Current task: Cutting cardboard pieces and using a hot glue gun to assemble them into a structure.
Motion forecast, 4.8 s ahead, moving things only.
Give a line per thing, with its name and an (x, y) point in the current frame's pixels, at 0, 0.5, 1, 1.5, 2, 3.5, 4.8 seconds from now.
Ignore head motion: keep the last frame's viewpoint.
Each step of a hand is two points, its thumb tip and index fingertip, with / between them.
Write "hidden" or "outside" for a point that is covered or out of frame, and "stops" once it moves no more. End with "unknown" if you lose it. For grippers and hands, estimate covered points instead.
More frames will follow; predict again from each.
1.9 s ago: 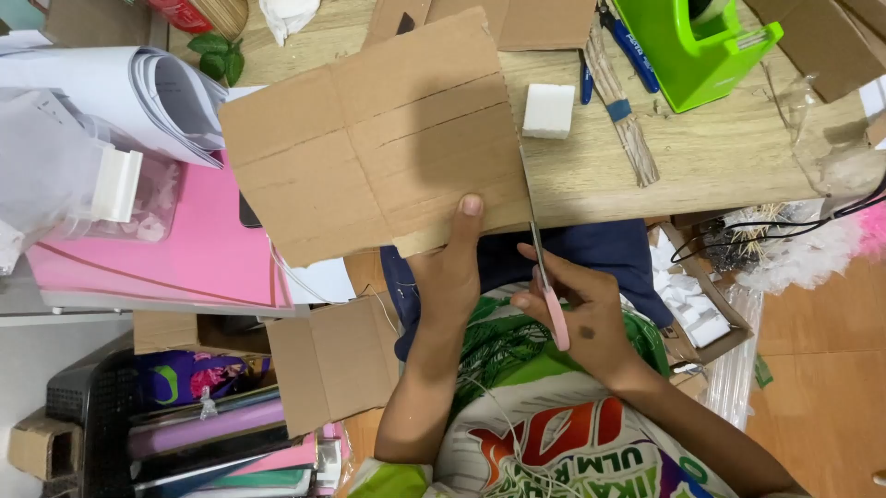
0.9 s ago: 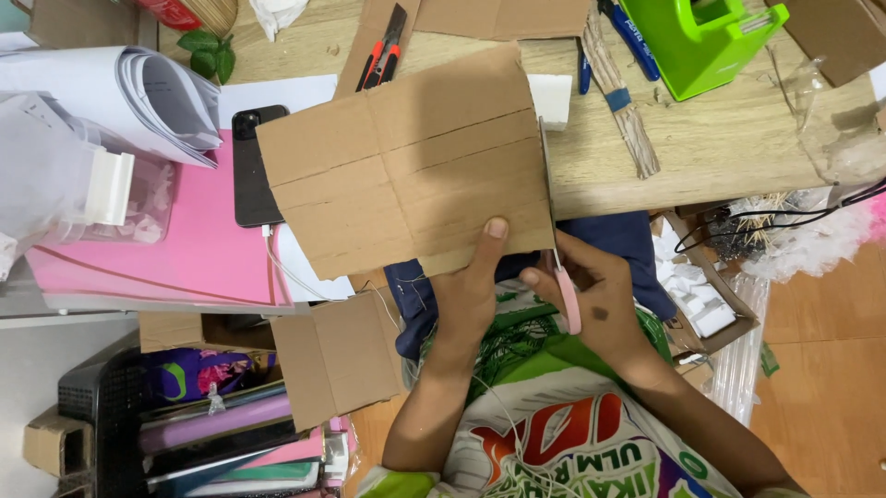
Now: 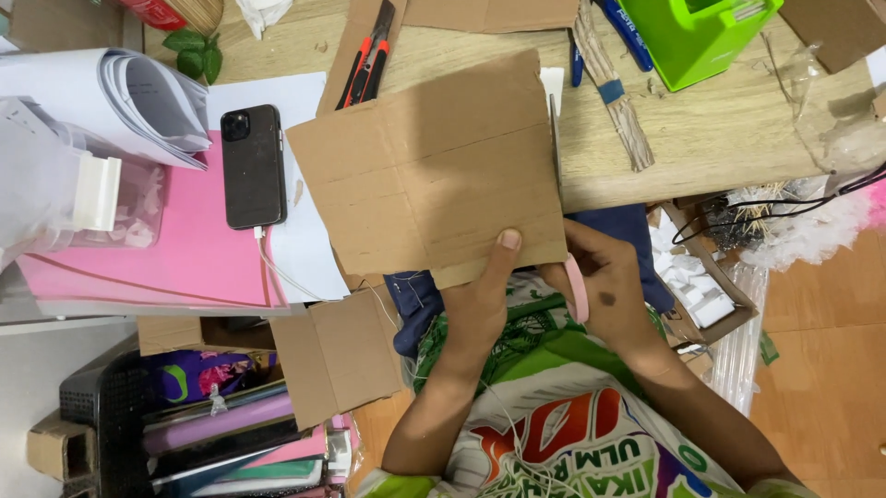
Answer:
creased brown cardboard sheet: (429, 169) (447, 180) (452, 178) (458, 184) (388, 173) (388, 178) (454, 300)
pink-handled scissors: (565, 219) (576, 209) (578, 205) (584, 177) (594, 206) (697, 123) (697, 123)
left hand: (506, 236)/(460, 185) (521, 248)/(473, 196) (522, 247)/(470, 194) (528, 253)/(477, 200) (483, 226)/(431, 180) (502, 248)/(469, 207) (481, 293)/(429, 267)
right hand: (529, 266)/(530, 222) (529, 247)/(538, 203) (524, 234)/(531, 202) (541, 203)/(545, 180) (564, 263)/(587, 211) (542, 274)/(537, 198) (531, 326)/(544, 326)

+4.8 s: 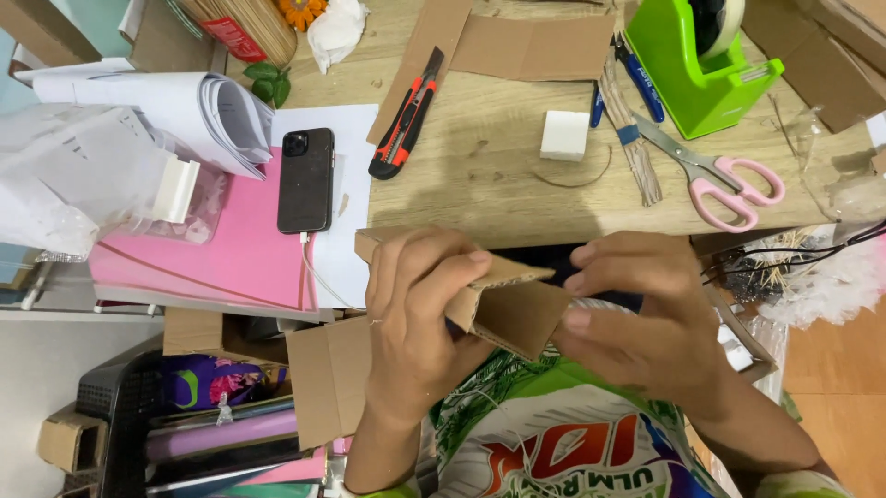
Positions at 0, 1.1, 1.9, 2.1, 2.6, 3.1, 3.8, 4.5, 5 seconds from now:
creased brown cardboard sheet: (491, 290) (489, 313) (510, 319) (509, 311) (541, 297) (517, 269) (533, 311) (517, 276) (533, 271)
white foam block: (563, 136) (563, 136) (563, 136) (563, 136) (563, 136) (563, 136) (563, 136) (592, 133) (610, 269)
left hand: (514, 287)/(476, 257) (540, 292)/(498, 256) (537, 301)/(520, 265) (544, 295)/(522, 256) (582, 303)/(562, 248) (544, 294)/(525, 218) (592, 341)/(547, 261) (562, 338)/(527, 220) (581, 333)/(545, 210)
right hand: (555, 322)/(569, 317) (563, 346)/(544, 314) (558, 353)/(552, 332) (609, 288)/(609, 286) outside outside (613, 182)/(622, 133) (585, 155)/(607, 98) (613, 321)/(644, 209)

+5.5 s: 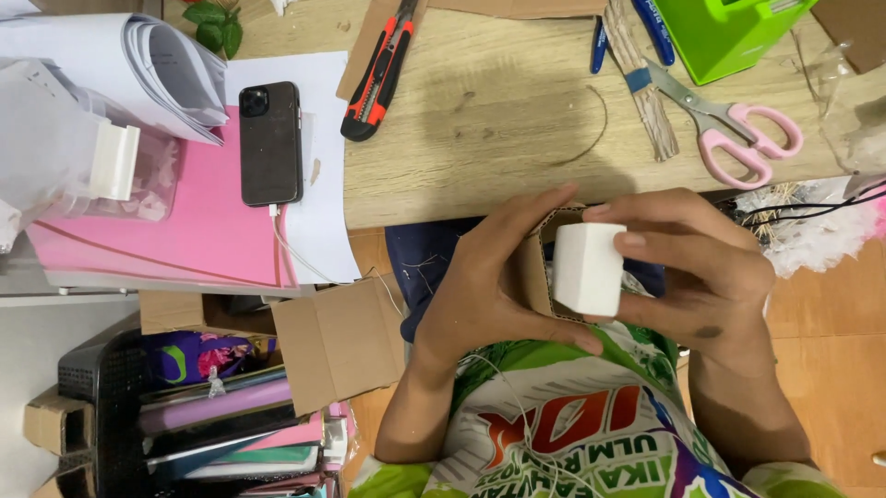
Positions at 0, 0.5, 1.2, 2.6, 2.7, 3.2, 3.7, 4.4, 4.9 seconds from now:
creased brown cardboard sheet: (540, 263) (539, 269) (547, 282) (536, 275) (535, 278) (530, 285) (533, 287) (545, 289) (537, 289)
white foam block: (588, 268) (571, 284) (553, 296) (574, 278) (568, 285) (553, 293) (551, 298) (545, 301) (531, 297)
left hand: (596, 352)/(574, 189) (600, 329)/(574, 200) (587, 290)/(571, 229) (604, 343)/(560, 208) (608, 336)/(564, 210) (596, 323)/(561, 219) (594, 320)/(563, 226) (588, 308)/(561, 239) (587, 306)/(550, 233)
right hand: (595, 303)/(620, 243) (600, 329)/(594, 261) (577, 333)/(575, 286) (623, 319)/(587, 284) (608, 324)/(573, 286) (584, 331)/(550, 297) (567, 342)/(561, 302) (563, 345)/(578, 274) (557, 337)/(563, 266)

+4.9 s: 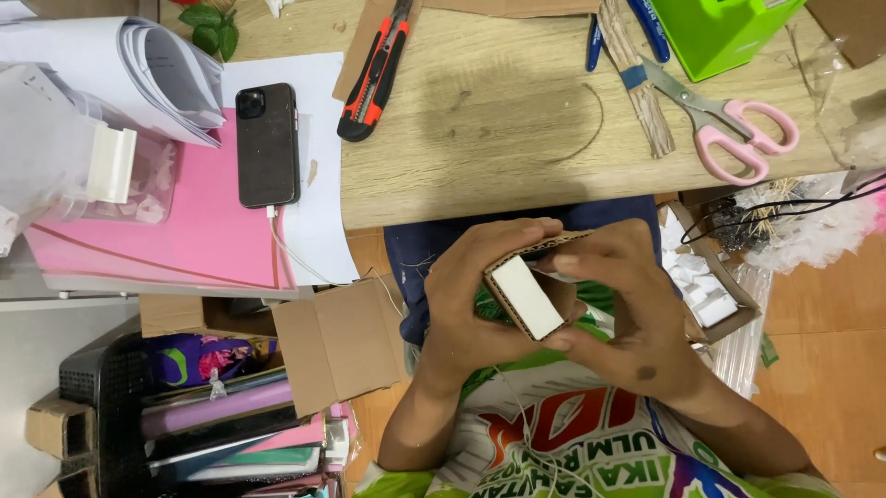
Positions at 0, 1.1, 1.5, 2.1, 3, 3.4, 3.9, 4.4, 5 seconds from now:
creased brown cardboard sheet: (532, 288) (508, 307) (475, 290) (472, 247) (509, 257) (544, 326) (544, 331) (560, 250) (528, 216)
white foam block: (526, 296) (506, 307) (383, 216) (405, 164) (480, 226) (546, 334) (550, 349) (542, 243) (522, 155)
left hand: (581, 304)/(543, 231) (571, 311)/(519, 269) (419, 261)/(425, 192) (415, 206)/(429, 107) (466, 299)/(496, 227) (582, 424)/(565, 265) (613, 409)/(561, 303) (566, 309)/(544, 171) (476, 137)/(473, 112)
right hand: (552, 335)/(558, 265) (548, 347)/(569, 307) (558, 285)/(530, 256) (497, 341)/(508, 228) (512, 319)/(523, 245) (553, 349)/(534, 252) (585, 355)/(579, 347) (551, 300)/(577, 255) (488, 167)/(514, 116)

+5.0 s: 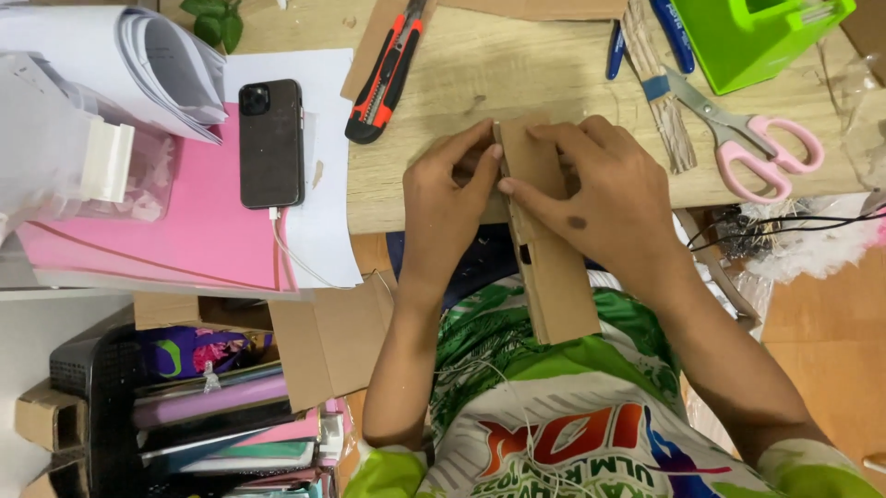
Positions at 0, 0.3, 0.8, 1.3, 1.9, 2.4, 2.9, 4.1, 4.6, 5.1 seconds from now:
creased brown cardboard sheet: (545, 232) (582, 226) (567, 230) (550, 234) (548, 226) (552, 191) (568, 181) (543, 185) (556, 182) (556, 182)
white foam block: (545, 173) (536, 139) (525, 141) (521, 144) (524, 130) (544, 95) (544, 95) (527, 89) stops
pink hot glue gun: hidden hidden hidden hidden hidden outside hidden (388, 186) (424, 122) (431, 119)
left hand: (496, 150)/(494, 124) (503, 148)/(506, 123) (475, 153)/(484, 114) (465, 172)/(455, 193) (476, 182)/(455, 133) (498, 131)/(471, 85) (492, 130)/(469, 91) (406, 196)/(416, 218) (444, 127)/(410, 166) (454, 124)/(434, 105)
right hand: (508, 183)/(537, 130) (617, 157)/(598, 108) (546, 182)/(539, 145) (539, 165)/(540, 147) (545, 154)/(546, 128) outside unknown

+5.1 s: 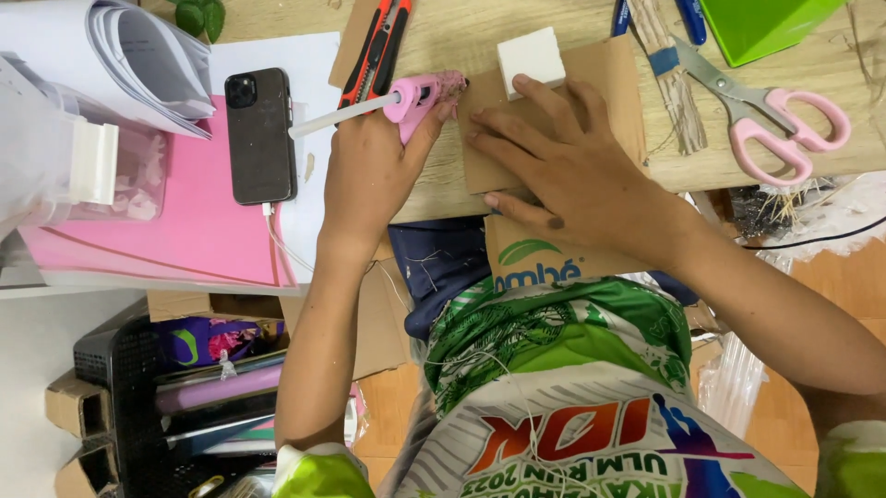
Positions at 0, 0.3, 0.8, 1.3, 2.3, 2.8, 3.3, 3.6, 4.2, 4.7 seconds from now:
pink hot glue gun: (421, 100) (421, 101) (421, 103) (414, 104) (415, 98) (415, 89) (418, 87) (420, 86) outside outside
left hand: (446, 104)/(424, 84) (446, 108)/(416, 117) (442, 111)/(419, 127) (436, 111)/(416, 126) (437, 110)/(408, 138) (438, 100)/(398, 133) (443, 99)/(395, 144) (445, 106)/(400, 145) outside outside
right hand: (486, 199)/(471, 135) (486, 199)/(472, 135) (487, 199)/(473, 135) (486, 199)/(472, 134) (486, 198)/(474, 136) (486, 197)/(475, 136) (489, 198)/(476, 134) (488, 199)/(474, 136) (505, 194)/(495, 130) (510, 196)/(501, 133)

